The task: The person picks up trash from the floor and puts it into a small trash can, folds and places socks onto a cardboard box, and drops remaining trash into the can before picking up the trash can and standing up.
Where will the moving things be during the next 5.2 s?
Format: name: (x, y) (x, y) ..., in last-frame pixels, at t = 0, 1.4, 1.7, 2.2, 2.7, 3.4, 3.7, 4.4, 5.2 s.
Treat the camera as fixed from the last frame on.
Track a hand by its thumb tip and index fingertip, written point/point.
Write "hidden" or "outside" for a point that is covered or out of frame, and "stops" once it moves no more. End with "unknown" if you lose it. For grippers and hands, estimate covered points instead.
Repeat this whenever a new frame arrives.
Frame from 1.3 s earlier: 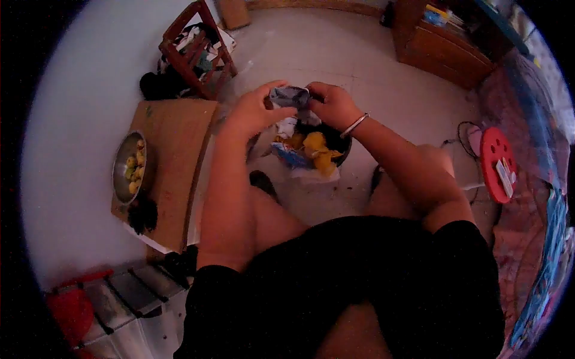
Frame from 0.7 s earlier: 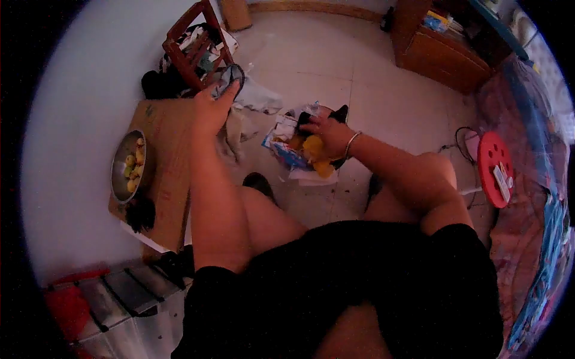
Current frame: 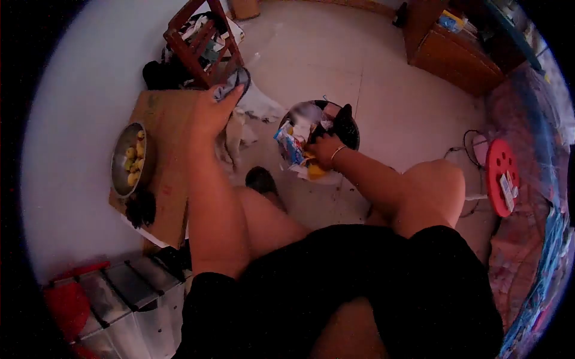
small dark trash can full of wrappers: (318, 139) (318, 139) (319, 140) (321, 134) (341, 86) (336, 77) (348, 84) (352, 92) (352, 93)
light gray socks: (242, 101) (240, 101) (236, 105) (238, 101) (225, 96) (241, 112) (242, 106) (245, 92) (248, 94)
left hand: (246, 88)/(226, 91) (242, 87)/(222, 90) (239, 91)/(220, 94) (234, 86)/(213, 84) (215, 82)/(202, 83) (242, 108)/(232, 108) (243, 98)/(236, 101) (244, 83)/(238, 88) (246, 87)/(239, 91)
right hand: (315, 162)/(308, 149) (358, 125)/(362, 115) (353, 153)/(351, 147) (357, 157)/(356, 151) (378, 123)/(374, 115) (378, 101)/(376, 98) (379, 101)/(378, 102) (376, 112)/(376, 115) (345, 165)/(342, 159)

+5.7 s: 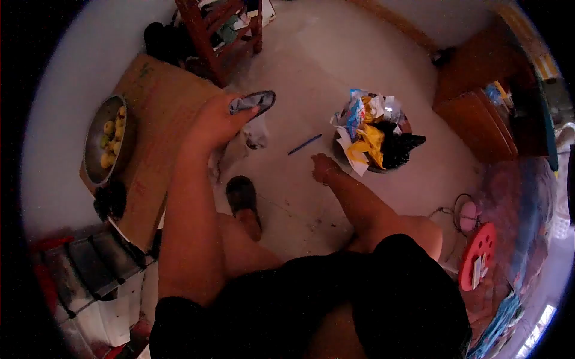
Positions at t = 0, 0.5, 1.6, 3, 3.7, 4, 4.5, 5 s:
light gray socks: (253, 118) (262, 109) (266, 118) (184, 101) (160, 106) (161, 115) stops
blue pen: (305, 144) (306, 144) (298, 155) (388, 157) stops
left hand: (254, 111)/(246, 108) (258, 109)/(249, 109) (269, 114)/(257, 110) (185, 61)/(178, 57) (157, 128)/(152, 116) (150, 128)/(147, 114) (190, 133)/(190, 121) (276, 172)/(270, 146)
right hand: (316, 173)/(313, 159) (309, 159)/(304, 148) (298, 157)/(300, 146) (379, 239)/(379, 219) (362, 229)/(361, 210) (360, 225)/(361, 205) (364, 233)/(366, 212) (381, 237)/(381, 217)

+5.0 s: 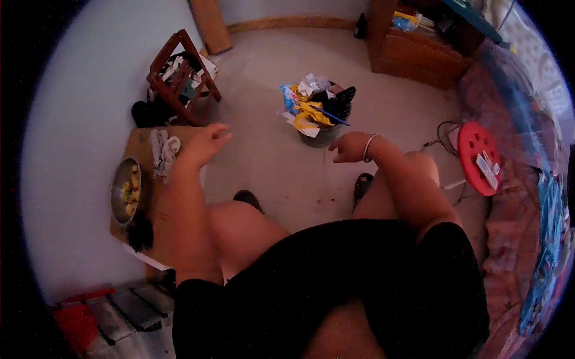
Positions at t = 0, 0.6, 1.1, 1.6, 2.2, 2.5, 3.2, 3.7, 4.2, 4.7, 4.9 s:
blue pen: (331, 116) (327, 114) (328, 113) (303, 91) (311, 99) (312, 96) (325, 93) (332, 107) hidden hidden hidden
left hand: (228, 136)/(224, 129) (249, 154)/(243, 149) (252, 147)/(246, 141) (280, 124)/(276, 120) (293, 127)/(285, 125) (290, 118)/(283, 116) (288, 128)/(285, 119) (283, 143)/(281, 134) stops
right hand: (338, 162)/(334, 151) (344, 121)/(347, 119) (336, 122)/(338, 121) (294, 109)/(294, 107) (318, 90)/(313, 93) (328, 88)/(323, 88) (337, 85)/(337, 87) (332, 114)/(336, 111) (330, 115)/(333, 113) (331, 123)/(333, 116) (322, 119)/(324, 109)

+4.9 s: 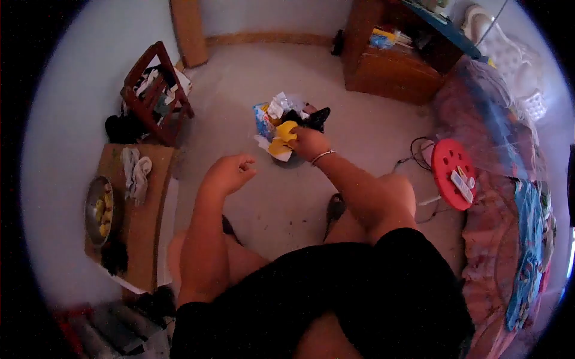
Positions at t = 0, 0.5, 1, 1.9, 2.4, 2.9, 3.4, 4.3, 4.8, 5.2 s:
left hand: (254, 172)/(250, 163) (260, 171)/(257, 159) (264, 172)/(262, 162) (255, 182)/(252, 170) (252, 187)/(249, 177) (254, 193)/(247, 181) stops
right hand: (295, 142)/(297, 132) (322, 160)/(317, 147) (371, 144)/(371, 140) (358, 162)/(359, 151) (358, 168)/(358, 155) (358, 169)/(358, 158) (352, 170)/(353, 159) stops

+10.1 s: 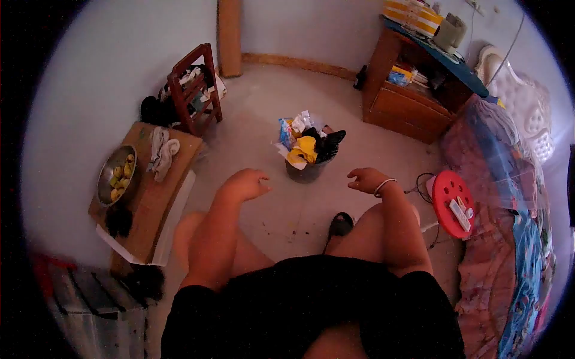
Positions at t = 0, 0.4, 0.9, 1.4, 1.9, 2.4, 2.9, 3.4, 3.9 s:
left hand: (268, 190)/(264, 180) (268, 190)/(266, 180) (267, 191)/(264, 180) (265, 192)/(261, 182) (259, 186)/(255, 178) (223, 170)/(222, 164) (232, 159)/(228, 155) (239, 151)/(235, 148) (243, 152)/(237, 148)
right hand: (350, 186)/(351, 177) (349, 186)/(350, 177) (347, 187)/(348, 177) (343, 190)/(343, 181) (343, 181)/(343, 176) (362, 167)/(364, 168) (329, 161)/(330, 158) (332, 155)/(334, 155) (334, 153)/(337, 155)

